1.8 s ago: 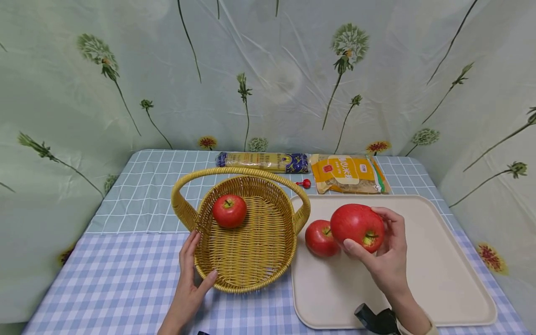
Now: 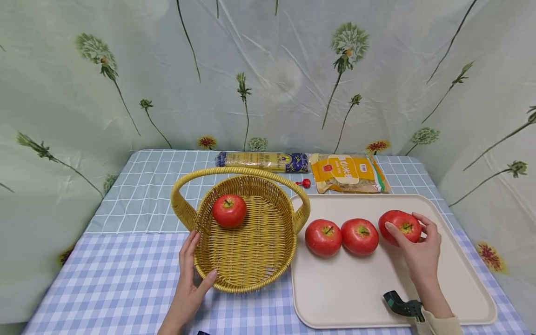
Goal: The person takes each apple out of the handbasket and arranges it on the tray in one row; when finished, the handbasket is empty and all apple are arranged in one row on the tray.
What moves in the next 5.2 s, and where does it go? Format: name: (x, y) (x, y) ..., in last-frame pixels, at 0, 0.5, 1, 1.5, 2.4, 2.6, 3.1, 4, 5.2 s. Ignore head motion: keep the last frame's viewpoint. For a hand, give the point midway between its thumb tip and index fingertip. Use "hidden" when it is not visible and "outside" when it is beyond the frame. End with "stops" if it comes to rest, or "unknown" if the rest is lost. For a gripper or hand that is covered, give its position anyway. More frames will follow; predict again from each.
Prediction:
right hand: (404, 219) (401, 224) (400, 226) (398, 225) (397, 223) (397, 223) (402, 221) (353, 225) (235, 221)

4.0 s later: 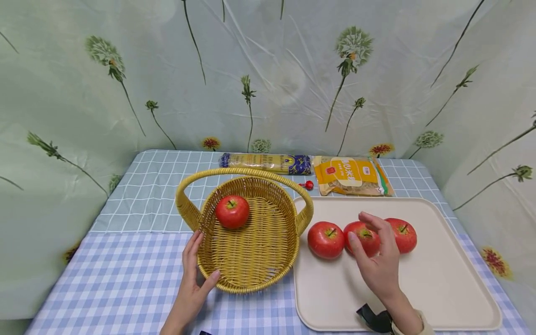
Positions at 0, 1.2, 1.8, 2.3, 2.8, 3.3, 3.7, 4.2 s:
right hand: (355, 227) (239, 221) (221, 199) (220, 205) (223, 206) (223, 206) (223, 209) (224, 212)

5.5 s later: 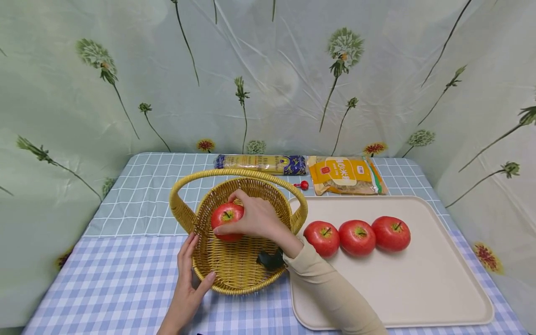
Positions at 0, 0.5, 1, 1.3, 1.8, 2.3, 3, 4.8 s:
red apple: (229, 221) (229, 221) (234, 228) (240, 235) (258, 248) (287, 248) (333, 228) (426, 216)
right hand: (220, 217) (219, 220) (224, 226) (232, 235) (250, 251) (285, 248) (336, 227) (435, 214)

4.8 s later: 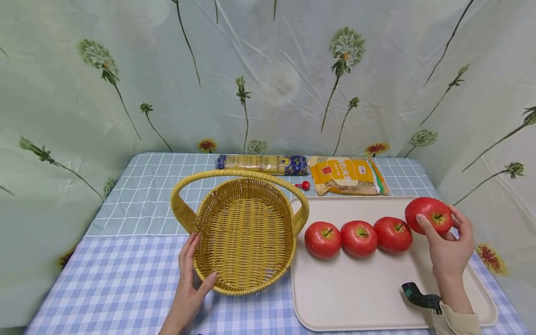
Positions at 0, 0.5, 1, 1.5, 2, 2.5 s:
red apple: (428, 217) (432, 221) (428, 226) (425, 228) (424, 228) hidden

